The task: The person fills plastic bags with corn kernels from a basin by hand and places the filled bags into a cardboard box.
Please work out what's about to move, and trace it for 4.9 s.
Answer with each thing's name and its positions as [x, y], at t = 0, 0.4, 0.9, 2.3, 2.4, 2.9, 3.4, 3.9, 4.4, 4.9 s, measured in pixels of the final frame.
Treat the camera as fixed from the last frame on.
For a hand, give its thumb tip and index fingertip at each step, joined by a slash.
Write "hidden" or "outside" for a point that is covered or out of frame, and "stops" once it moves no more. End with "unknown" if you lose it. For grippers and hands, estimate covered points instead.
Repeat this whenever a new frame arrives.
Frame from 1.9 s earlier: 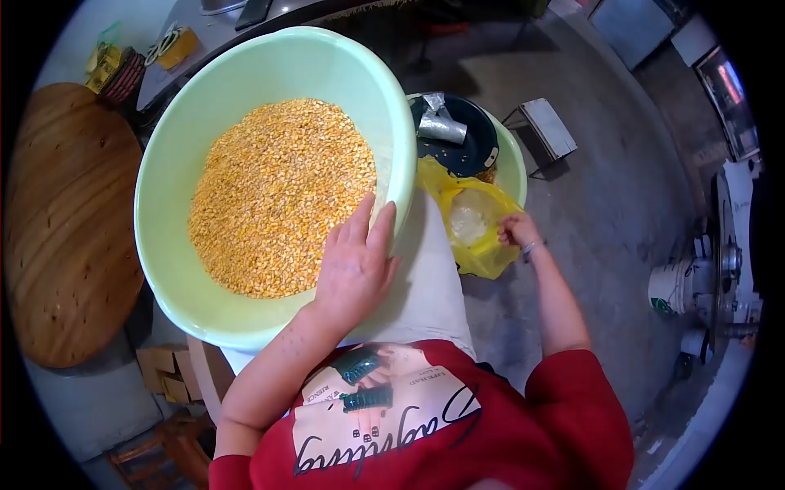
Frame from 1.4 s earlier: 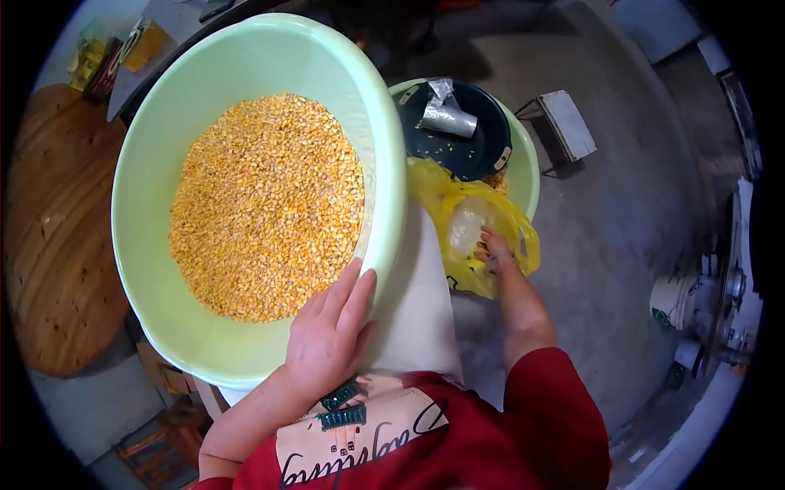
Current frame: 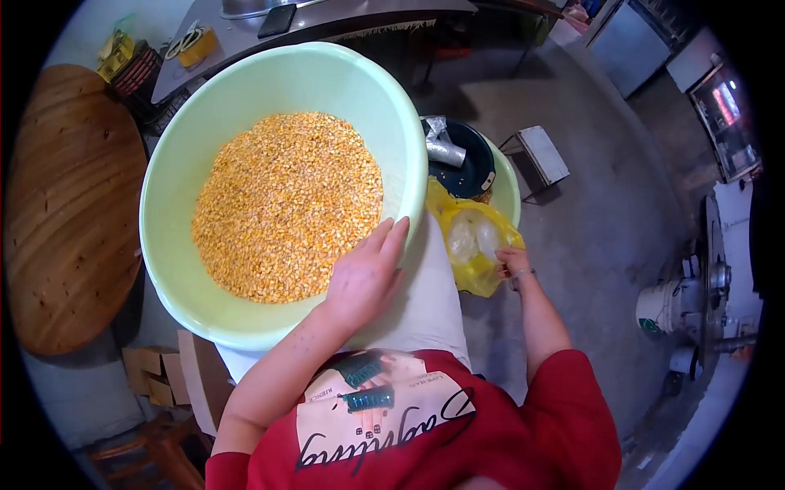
clear plastic bag: [476, 240] [486, 242] [450, 176] [258, 218] [265, 230] [261, 229] [262, 226] [258, 230] [274, 231] [267, 226]
left hand: [399, 272]/[401, 224] [399, 274]/[401, 227] [395, 279]/[381, 227] [246, 211]/[247, 205] [234, 217]/[238, 216] [237, 221]/[229, 225] [241, 241]/[232, 241] [230, 220]/[236, 216] [244, 241]/[245, 245] [251, 234]/[250, 239]
right hand: [499, 251]/[499, 250] [515, 247]/[511, 242] [499, 190]/[496, 193] [236, 202]/[241, 205] [245, 197]/[249, 202] [244, 174]/[215, 150] [259, 192]/[252, 192] [264, 212]/[268, 210] [288, 193]/[292, 193] [253, 178]/[240, 169]

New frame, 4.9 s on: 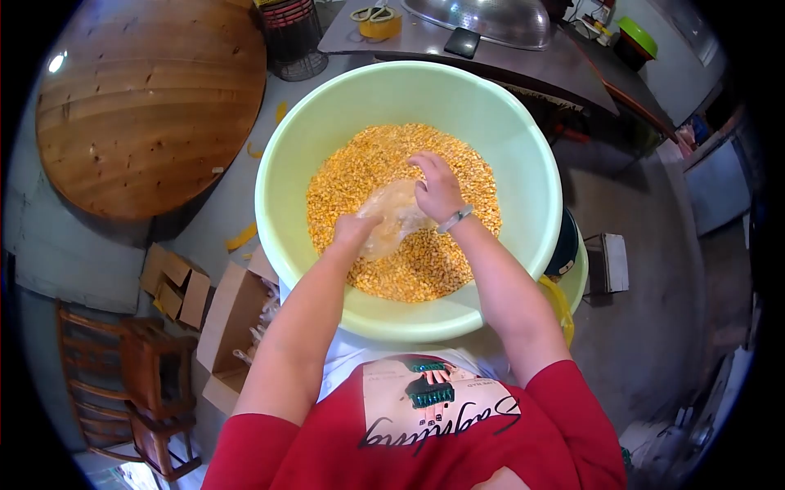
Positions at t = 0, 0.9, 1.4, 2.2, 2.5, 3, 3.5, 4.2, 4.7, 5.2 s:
clear plastic bag: [392, 220] [397, 253] [405, 245] [390, 243] [393, 244] [395, 246] [392, 255] [401, 243] [402, 233] [403, 234]
left hand: [379, 220]/[370, 224] [363, 247]/[358, 238] [369, 237]/[362, 237] [370, 236]/[360, 234] [366, 235]/[361, 238] [363, 240]/[365, 240] stops
right hand: [419, 178]/[410, 164] [397, 242]/[381, 233] [437, 193]/[436, 185] [409, 205]/[416, 199] [418, 199]/[428, 205] [438, 195]/[448, 201] [383, 228]/[394, 236] [416, 235]/[407, 225] [452, 179]/[462, 165] [436, 183]/[446, 185]

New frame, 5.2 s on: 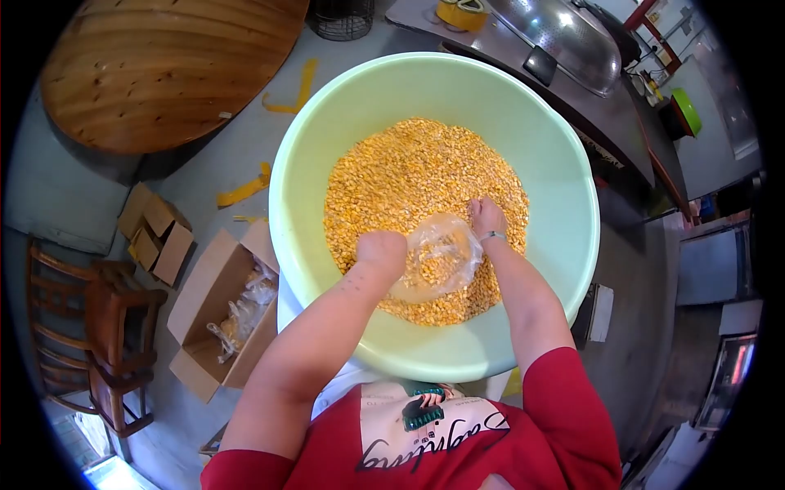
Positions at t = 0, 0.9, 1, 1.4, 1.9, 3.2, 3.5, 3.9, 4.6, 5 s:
right hand: [474, 203]/[481, 207] [401, 254]/[400, 251] [410, 256]/[404, 248] [418, 311]/[404, 306] [448, 195]/[453, 169] [426, 244]/[440, 257] [412, 247]/[419, 255] [432, 260]/[425, 262] [494, 188]/[508, 174] [481, 184]/[486, 178]

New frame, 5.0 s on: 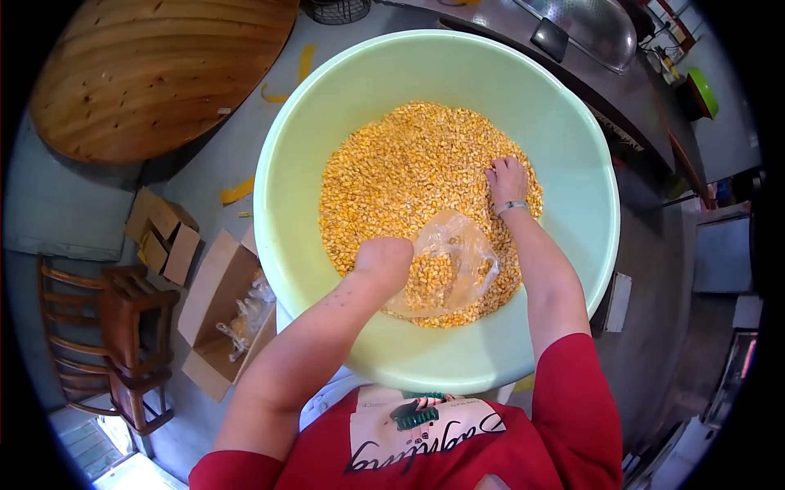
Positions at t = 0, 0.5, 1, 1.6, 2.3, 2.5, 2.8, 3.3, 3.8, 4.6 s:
clear plastic bag: [442, 266] [441, 267] [441, 272] [427, 279] [441, 275] [443, 271] [442, 267] [443, 269] [441, 274] [433, 281]
right hand: [489, 172]/[495, 165] [500, 167]/[505, 175] [511, 192]/[514, 199] [429, 236]/[435, 241] [527, 192]/[521, 190] [517, 193]/[529, 181] [489, 196]/[502, 185] [495, 190]/[502, 197] [482, 182]/[490, 203] [428, 261]/[420, 254]

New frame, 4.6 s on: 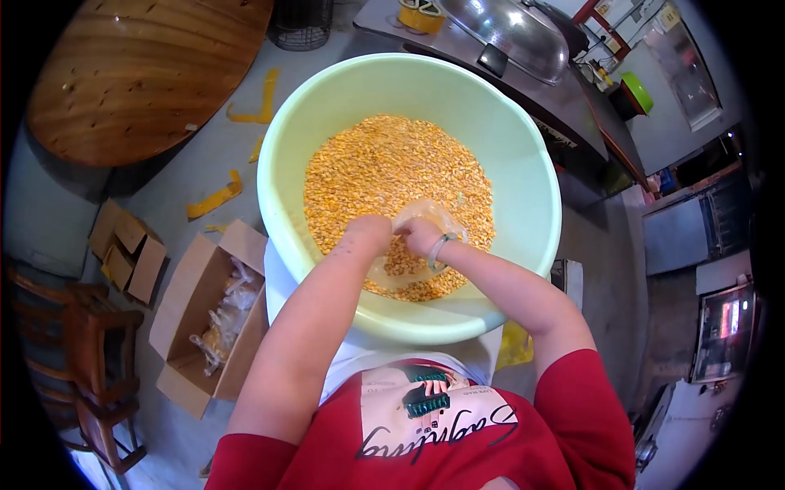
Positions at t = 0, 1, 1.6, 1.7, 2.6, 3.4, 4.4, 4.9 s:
clear plastic bag: [413, 251] [414, 238] [413, 241] [415, 242] [406, 249] [415, 240] stops
left hand: [379, 241]/[379, 237] [374, 236]/[375, 235] [372, 239]/[372, 235] [372, 240]/[370, 236] [372, 230]/[371, 224] [368, 248]/[357, 236] [375, 224]/[370, 228] [369, 228]/[369, 229]
right hand: [405, 239]/[396, 235] [403, 196]/[400, 175] [411, 181]/[415, 185] [419, 175]/[424, 183] [381, 234]/[377, 226] [375, 283]/[357, 268] [431, 199]/[441, 196] [453, 187]/[454, 195]

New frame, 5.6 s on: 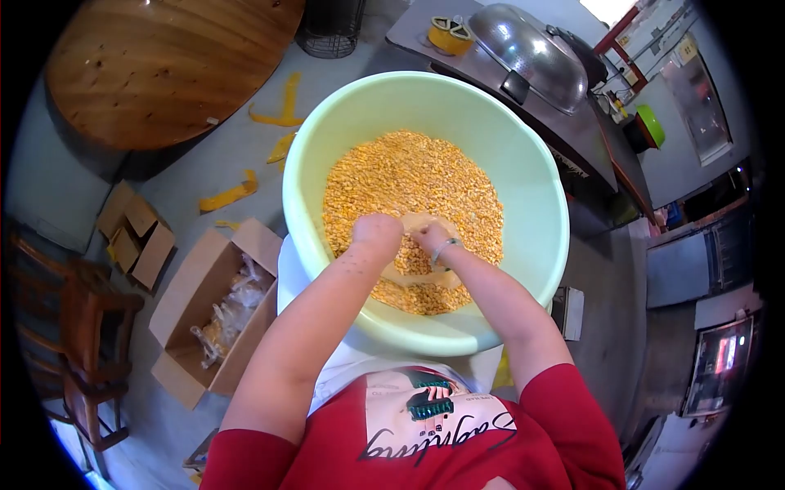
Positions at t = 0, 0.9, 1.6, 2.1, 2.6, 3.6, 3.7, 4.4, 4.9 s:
clear plastic bag: [420, 254] [430, 252] [428, 246] [431, 249] [419, 258] [428, 253] [428, 252] [418, 262] [427, 285]
left hand: [387, 239]/[387, 237] [387, 243]/[387, 244] [386, 241]/[385, 241] [385, 238]/[386, 240] [391, 240]/[388, 241] [391, 241]/[388, 239] [392, 241]/[386, 236] [388, 257]/[386, 254] [392, 264]/[397, 250]
right hand: [412, 234]/[418, 241] [469, 197]/[464, 195] [434, 213]/[438, 209] [454, 200]/[456, 210] [404, 241]/[414, 247] [475, 264]/[468, 250] [485, 243]/[479, 236] [466, 218]/[446, 233] [453, 230]/[453, 256]

